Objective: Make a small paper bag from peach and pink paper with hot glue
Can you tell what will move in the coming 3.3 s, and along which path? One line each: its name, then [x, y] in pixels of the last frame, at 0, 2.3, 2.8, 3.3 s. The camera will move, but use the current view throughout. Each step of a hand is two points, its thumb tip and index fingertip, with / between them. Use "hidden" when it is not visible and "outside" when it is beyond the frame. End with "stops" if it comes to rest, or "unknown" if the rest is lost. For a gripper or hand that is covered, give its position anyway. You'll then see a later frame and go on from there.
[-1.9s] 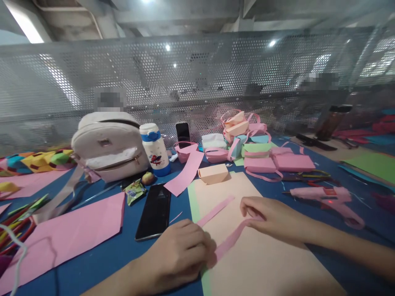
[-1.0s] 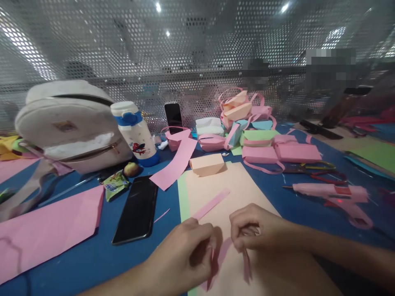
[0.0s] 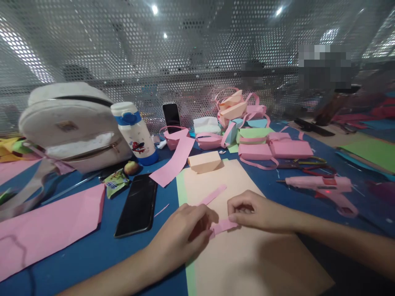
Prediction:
pink paper strip: [223, 226] [209, 233] [214, 231] [215, 229]
right hand: [228, 222]/[236, 230] [220, 227]/[222, 231] [226, 219]/[224, 221] [232, 217]/[224, 216]

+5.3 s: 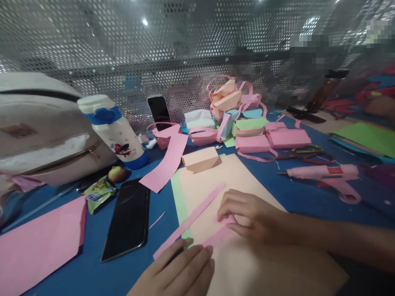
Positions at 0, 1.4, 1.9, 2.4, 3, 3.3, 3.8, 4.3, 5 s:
pink paper strip: [219, 235] [220, 241] [209, 246] [211, 245] [211, 245] [210, 246] [209, 244] [223, 241] [221, 243]
pink hot glue gun: [330, 175] [337, 204] hidden hidden [252, 234] [251, 236] [261, 232] [270, 235] [273, 241]
left hand: [196, 287]/[215, 266] outside/[222, 269] [192, 286]/[211, 258] [192, 284]/[212, 256] [192, 287]/[212, 258] [191, 284]/[212, 257] [209, 257]/[204, 244] [210, 246]/[205, 243] [210, 249]/[202, 252]
right hand: [231, 224]/[220, 225] [336, 221]/[350, 243] unknown

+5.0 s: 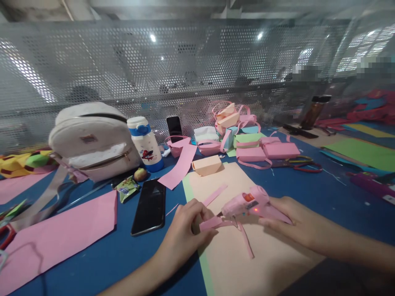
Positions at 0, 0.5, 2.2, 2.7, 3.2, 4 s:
pink paper strip: [222, 222] [222, 221] [224, 214] [226, 214] [229, 217] [217, 213]
pink hot glue gun: [252, 203] [252, 205] [309, 171] [321, 181] stops
left hand: [214, 226]/[208, 227] [213, 218]/[210, 226] [209, 213]/[209, 224] [208, 215]/[209, 224] [208, 215]/[207, 224] [205, 210]/[203, 222]
right hand: [257, 217]/[249, 206] [257, 218]/[252, 212] [307, 174]/[307, 186] [318, 195]/[325, 199] unknown

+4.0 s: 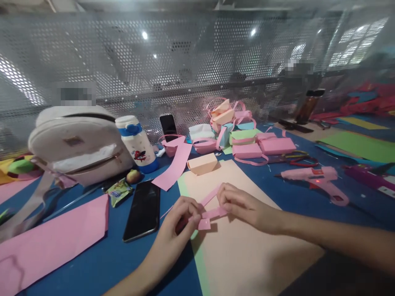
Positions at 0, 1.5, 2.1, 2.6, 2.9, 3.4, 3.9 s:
pink paper strip: [213, 215] [213, 224] [215, 223] [218, 224] [217, 225] [223, 229] [219, 227]
left hand: [199, 212]/[199, 224] [207, 221]/[203, 235] [207, 224]/[205, 237] [206, 227]/[207, 237] [206, 227]/[205, 238] [208, 238]/[213, 239] [212, 251]/[212, 239]
right hand: [222, 205]/[229, 217] [216, 221]/[220, 223] [214, 227]/[218, 224] [218, 229]/[218, 226] [217, 232]/[217, 226] [223, 214]/[225, 214] [226, 216]/[221, 214]

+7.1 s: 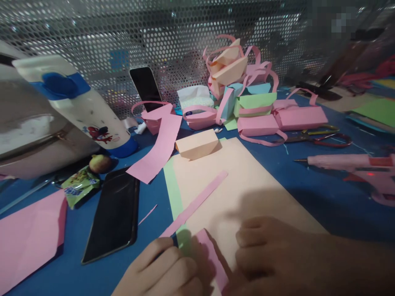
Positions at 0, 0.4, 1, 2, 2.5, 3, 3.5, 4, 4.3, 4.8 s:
pink paper strip: [212, 259] [214, 259] [220, 255] [223, 255] [234, 258] [235, 262] [235, 256] [231, 260] [238, 256] [231, 218]
right hand: outside [236, 295]/outside [235, 263]/[224, 262] [228, 259]/[228, 236] [234, 247]/[233, 252] [237, 248]/[239, 261] [231, 249]/[231, 248] [233, 255]/[228, 253] [229, 231]/[233, 236] [243, 218]/[227, 212]

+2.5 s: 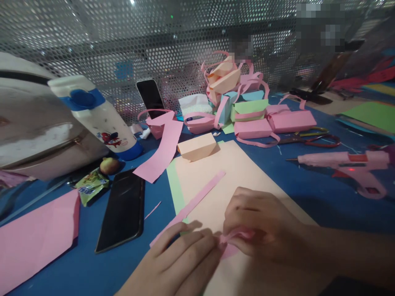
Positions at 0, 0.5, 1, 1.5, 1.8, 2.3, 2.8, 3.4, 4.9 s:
pink paper strip: [229, 243] [230, 246] [230, 241] [226, 243] [232, 239] [226, 207] [229, 198] [226, 193] [227, 190]
left hand: [204, 269]/[226, 254] [206, 272]/[228, 259] [204, 273]/[228, 254] [201, 276]/[226, 249] [199, 247]/[214, 216] [228, 204]/[220, 211] [233, 197]/[220, 214] [223, 204]/[214, 189] [231, 201]/[225, 197]
right hand: [229, 233]/[229, 237] [232, 234]/[234, 244] [227, 236]/[227, 234] [228, 239]/[224, 238] [225, 220]/[229, 225] [235, 205]/[223, 203] [236, 197]/[234, 194] [239, 184]/[239, 185] [231, 189]/[232, 188]

